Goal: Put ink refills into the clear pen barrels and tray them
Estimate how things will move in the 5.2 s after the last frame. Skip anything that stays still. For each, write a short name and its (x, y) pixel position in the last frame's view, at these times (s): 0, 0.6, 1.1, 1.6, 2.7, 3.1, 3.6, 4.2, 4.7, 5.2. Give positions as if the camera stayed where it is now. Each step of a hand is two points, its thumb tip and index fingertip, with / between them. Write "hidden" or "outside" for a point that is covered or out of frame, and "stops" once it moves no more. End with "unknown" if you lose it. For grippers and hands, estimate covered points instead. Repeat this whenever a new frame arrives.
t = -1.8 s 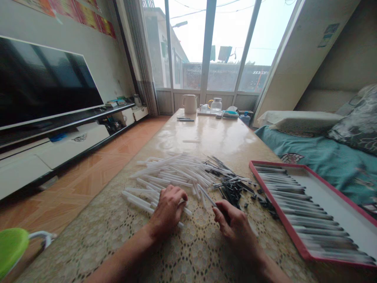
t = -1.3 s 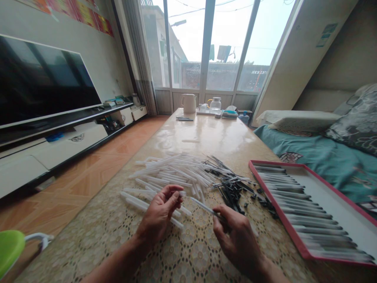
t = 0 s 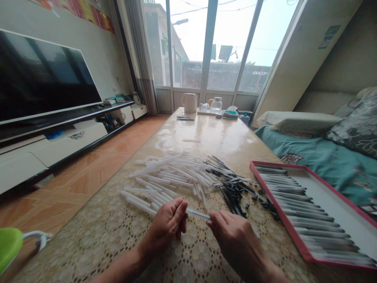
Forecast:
clear pen with black refill: (199, 215) (202, 225) (240, 179) (269, 168) hidden hidden hidden hidden hidden hidden
clear pen barrel: hidden hidden hidden hidden (213, 184) (188, 200) (181, 198) (180, 197) (173, 193) (180, 197)
black ink refill: hidden hidden hidden hidden hidden hidden hidden (228, 199) (208, 201) (205, 206)
left hand: (188, 202)/(186, 219) (192, 213)/(193, 226) (180, 197)/(183, 191) (168, 186)/(172, 185) (191, 204)/(193, 199) (185, 199)/(189, 196) (180, 195)/(183, 195) (179, 195)/(182, 194) (171, 191)/(175, 190) (177, 194)/(180, 194)
right hand: (211, 222)/(210, 225) (208, 229)/(210, 250) (252, 192)/(245, 192) (278, 170)/(273, 170) (223, 190)/(223, 192) (218, 202)/(218, 205) (232, 202)/(232, 204) (231, 203)/(232, 206) (216, 207)/(217, 213) (215, 212)/(217, 219)

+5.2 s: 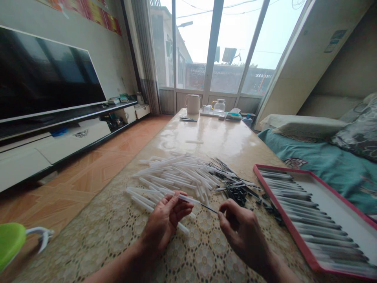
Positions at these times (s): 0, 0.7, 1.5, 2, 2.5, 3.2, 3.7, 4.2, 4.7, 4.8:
clear pen barrel: (184, 198) (190, 203) (159, 216) (177, 206) (180, 205) (187, 210) stops
small black pen end plug: hidden hidden (227, 215) (208, 213) (213, 211) (211, 213) (212, 214) (212, 214) (213, 216) (213, 218)
left hand: (182, 195)/(184, 195) (186, 202)/(188, 202) (164, 214)/(165, 217) (179, 203)/(181, 207) (178, 205)/(182, 204) (190, 209)/(189, 208) (192, 209)/(191, 209) (192, 209)/(191, 209) (193, 210)/(192, 210) (195, 211)/(194, 211)
right hand: (219, 215)/(221, 222) (249, 200)/(249, 204) (227, 219)/(232, 223) (206, 216)/(208, 214) (213, 215)/(214, 213) (211, 215)/(211, 222) (213, 216)/(213, 229) (213, 216)/(212, 222) (213, 216)/(213, 228) (214, 217)/(215, 232)

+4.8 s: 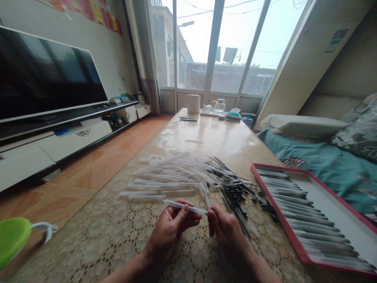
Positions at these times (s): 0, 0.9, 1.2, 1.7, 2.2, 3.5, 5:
clear pen barrel: (186, 207) (187, 208) (193, 202) (208, 197) (211, 192) (207, 205) (200, 217)
small clear pen cap: hidden hidden hidden hidden (188, 195) (182, 202) hidden
left hand: (192, 207)/(191, 207) (192, 209)/(193, 209) (190, 204)/(189, 197) (181, 204)/(183, 197) (185, 215)/(193, 198) (184, 199)/(184, 199) (193, 212)/(194, 212)
right hand: (210, 212)/(210, 227) (210, 213)/(206, 222) (211, 212)/(203, 210) (220, 205)/(216, 205) (222, 201)/(217, 197) (226, 209)/(221, 211) (207, 222)/(209, 236)

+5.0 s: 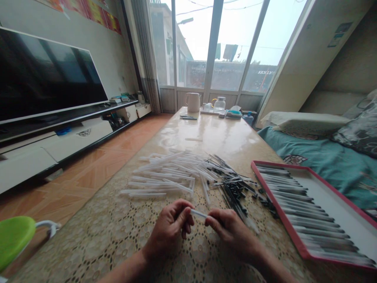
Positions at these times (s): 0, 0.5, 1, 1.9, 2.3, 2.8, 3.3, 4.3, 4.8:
clear pen barrel: (199, 214) (279, 179) (272, 169) hidden hidden hidden hidden hidden hidden
clear pen barrel: (205, 191) (205, 191) (205, 191) (207, 192) (191, 207) (180, 202) (176, 198) (188, 211) (178, 198)
black ink refill: hidden hidden hidden hidden hidden (231, 204) (229, 195) (197, 213) hidden
left hand: (192, 209)/(193, 209) (186, 198)/(185, 192) (188, 198)/(187, 195) (187, 200)/(186, 202) (196, 212)/(200, 202) (186, 200)/(191, 200) (181, 198)/(183, 197) (195, 211)/(198, 210) (180, 198)/(183, 195)
right hand: (206, 218)/(208, 232) (284, 185)/(279, 182) (279, 172)/(275, 173) (214, 200)/(216, 203) (211, 214)/(212, 220) (231, 196)/(235, 200) (232, 195)/(232, 199) (213, 213)/(209, 211) (242, 199)/(242, 199)

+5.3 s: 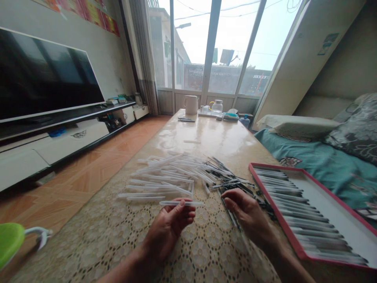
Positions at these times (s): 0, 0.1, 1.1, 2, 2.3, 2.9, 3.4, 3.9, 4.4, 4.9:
clear pen barrel: (181, 204) (183, 206) (185, 207) (185, 207) (185, 207) (186, 207) (186, 207) (193, 206) (212, 190) (213, 190)
small black pen end plug: (223, 197) (215, 203) (208, 210) (209, 210) (209, 210) (208, 213) (209, 212) hidden hidden hidden
left hand: (185, 203)/(189, 202) (188, 204)/(192, 203) (192, 208)/(194, 207) (192, 207)/(194, 207) (192, 206)/(194, 207) (191, 206)/(194, 207) (191, 207)/(195, 208) (199, 216)/(195, 204) (190, 191)/(194, 195) (191, 187)/(191, 187)
right hand: (225, 199)/(222, 201) (217, 203)/(216, 206) (209, 210)/(209, 214) (209, 212)/(209, 221) (209, 212)/(208, 215) (211, 212)/(209, 222) (209, 214)/(207, 217) (210, 213)/(206, 217) (221, 202)/(220, 204) (222, 202)/(220, 203)

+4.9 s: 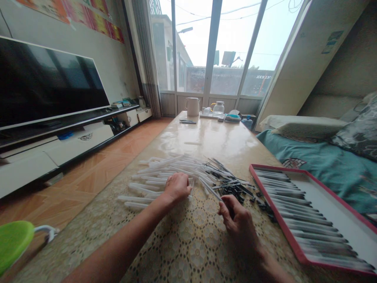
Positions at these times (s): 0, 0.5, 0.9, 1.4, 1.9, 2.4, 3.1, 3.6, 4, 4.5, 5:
clear pen barrel: (211, 191) (209, 197) (200, 211) (194, 216) (195, 222) (218, 192) (269, 172) hidden hidden hidden hidden
small clear pen cap: (191, 183) (185, 190) (176, 207) (178, 210) hidden hidden hidden hidden hidden hidden hidden
clear pen barrel: hidden hidden (196, 191) (196, 191) (196, 191) (196, 191) (196, 191) (196, 191) (197, 193) (180, 205) (173, 203)
left hand: (191, 187)/(190, 188) (184, 191)/(184, 191) (175, 206)/(175, 206) (180, 209)/(181, 210) (186, 218)/(187, 218) (183, 209)/(184, 199) (175, 198)/(174, 196) (175, 199)/(174, 198) (177, 202)/(177, 202) (181, 207)/(184, 208) (176, 202)/(176, 199)
right hand: (220, 203)/(219, 204) (221, 208)/(219, 210) (216, 220)/(213, 220) (208, 224)/(207, 225) (206, 228)/(208, 238) (229, 203)/(225, 206) (279, 176)/(273, 175) (217, 196)/(215, 197) (202, 200)/(205, 203) (200, 218)/(204, 226) (232, 200)/(234, 205)

